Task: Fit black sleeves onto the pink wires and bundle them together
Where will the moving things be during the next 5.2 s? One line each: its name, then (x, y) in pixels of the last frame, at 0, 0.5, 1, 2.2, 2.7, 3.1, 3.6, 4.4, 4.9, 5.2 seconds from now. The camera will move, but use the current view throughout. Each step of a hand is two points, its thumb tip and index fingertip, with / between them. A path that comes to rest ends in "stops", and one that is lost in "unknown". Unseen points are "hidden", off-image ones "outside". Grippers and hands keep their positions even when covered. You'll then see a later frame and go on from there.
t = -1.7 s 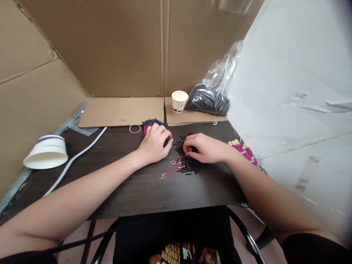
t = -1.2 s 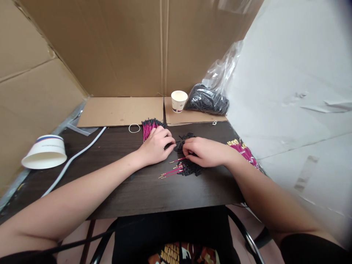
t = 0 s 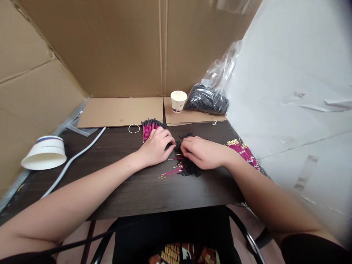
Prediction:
short black sleeve: hidden hidden hidden (176, 140) (176, 139) (177, 139) (177, 140) (177, 132) (182, 130) (184, 130)
right hand: (186, 154)/(187, 157) (186, 137)/(180, 139) (187, 136)/(185, 139) (186, 138)/(183, 140) (185, 139)/(181, 141) (185, 138)/(181, 140) (184, 139)/(180, 142) (184, 134)/(183, 135) (179, 135)/(179, 139) (179, 134)/(181, 139)

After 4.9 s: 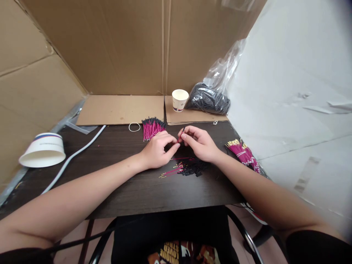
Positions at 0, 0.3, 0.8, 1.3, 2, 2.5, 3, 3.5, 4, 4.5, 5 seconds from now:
pink wire with gold tip: (181, 135) (181, 137) (169, 133) hidden hidden hidden hidden hidden hidden hidden hidden
short black sleeve: (184, 129) (185, 129) (173, 125) hidden hidden hidden hidden hidden hidden hidden hidden
left hand: (178, 145)/(176, 148) (178, 143)/(175, 149) (169, 136)/(163, 146) (165, 137)/(161, 146) (176, 144)/(180, 142) (175, 144)/(176, 145) (173, 144)/(173, 145) (170, 137)/(172, 140) (170, 137)/(172, 140) (171, 139)/(173, 141) (173, 139)/(174, 142)
right hand: (180, 135)/(180, 138) (180, 133)/(182, 138) (185, 138)/(187, 139) (180, 159)/(183, 157) (179, 156)/(179, 159) (183, 140)/(182, 142) (183, 138)/(179, 140) (186, 137)/(184, 141) (185, 139)/(184, 143) (185, 140)/(184, 144) (182, 141)/(181, 144)

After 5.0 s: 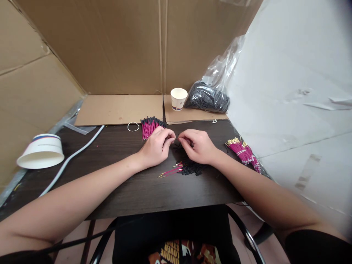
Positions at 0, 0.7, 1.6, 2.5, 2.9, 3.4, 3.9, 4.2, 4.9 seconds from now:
pink wire with gold tip: (178, 139) (178, 138) (172, 129) hidden hidden hidden hidden hidden hidden
short black sleeve: (176, 139) (177, 138) (174, 121) hidden hidden hidden hidden hidden hidden
left hand: (172, 138)/(173, 141) (173, 139)/(173, 139) (170, 136)/(166, 144) (158, 133)/(155, 136) (175, 149)/(175, 151) (175, 147)/(174, 149) (174, 144)/(173, 148) (173, 146)/(173, 148) (180, 156)/(175, 153)
right hand: (181, 140)/(180, 143) (181, 139)/(180, 142) (179, 135)/(177, 135) (189, 146)/(188, 148) (182, 163)/(185, 165) (178, 162)/(178, 166) (176, 160)/(178, 159) (178, 152)/(179, 153) (183, 140)/(177, 141)

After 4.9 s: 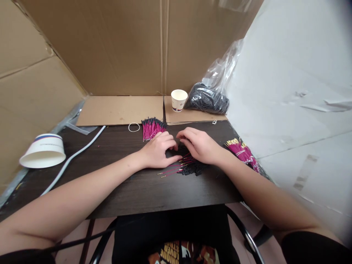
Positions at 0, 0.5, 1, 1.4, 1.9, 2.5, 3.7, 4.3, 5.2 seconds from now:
short black sleeve: hidden hidden hidden hidden (176, 140) (177, 140) (180, 129) (182, 126) hidden
left hand: (180, 157)/(175, 153) (178, 153)/(173, 152) (175, 150)/(174, 152) (175, 149)/(175, 151) (172, 138)/(173, 141) (173, 139)/(174, 142) (178, 145)/(177, 143) (177, 144)/(175, 147) (157, 133)/(153, 137)
right hand: (183, 140)/(177, 141) (183, 137)/(180, 138) (184, 136)/(179, 136) (185, 137)/(182, 138) (187, 139)/(185, 142) (185, 140)/(183, 143) (180, 135)/(179, 138) (179, 135)/(178, 134) (185, 142)/(184, 143)

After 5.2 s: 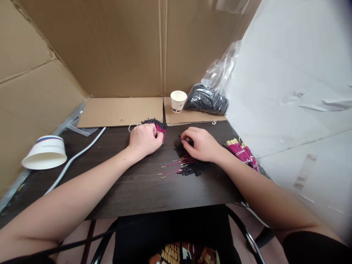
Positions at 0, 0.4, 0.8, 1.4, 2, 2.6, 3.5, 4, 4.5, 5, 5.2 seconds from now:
short black sleeve: hidden hidden hidden hidden hidden (176, 139) (178, 141) (178, 139) (176, 135) (180, 131) (180, 131)
left hand: (158, 134)/(153, 138) (165, 139)/(163, 140) (176, 148)/(178, 149) (174, 147)/(175, 149) (172, 141)/(174, 143) (171, 139)/(173, 141) (174, 141)/(176, 141) (175, 141)/(176, 141) (176, 144)/(175, 135) (180, 148)/(178, 149) (180, 147)/(179, 150)
right hand: (185, 142)/(184, 143) (187, 148)/(188, 149) (183, 159)/(183, 160) (180, 160)/(181, 162) (183, 139)/(183, 141) (184, 141)/(182, 140) (183, 143)/(183, 144) (185, 143)/(184, 142) (182, 140)/(184, 138) (178, 138)/(188, 134) (178, 137)/(189, 133)

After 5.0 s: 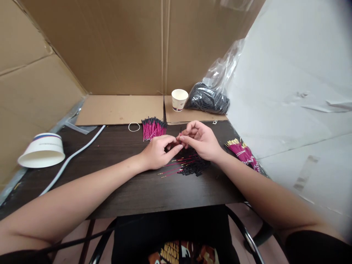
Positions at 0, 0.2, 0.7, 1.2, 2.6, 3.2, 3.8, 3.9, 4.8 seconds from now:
pink wire with gold tip: (180, 137) (180, 138) (171, 128) hidden hidden hidden hidden hidden hidden
short black sleeve: (180, 131) (180, 130) (171, 120) hidden hidden hidden hidden hidden hidden
left hand: (181, 147)/(178, 149) (180, 147)/(179, 149) (171, 137)/(169, 141) (158, 134)/(154, 138) (174, 147)/(177, 148) (175, 150)/(176, 152) stops
right hand: (179, 138)/(188, 134) (179, 136)/(190, 133) (180, 137)/(187, 131) (188, 140)/(186, 140) (179, 156)/(180, 160) (183, 157)/(182, 160) (185, 145)/(185, 147) (184, 143)/(184, 145) (185, 140)/(183, 142)

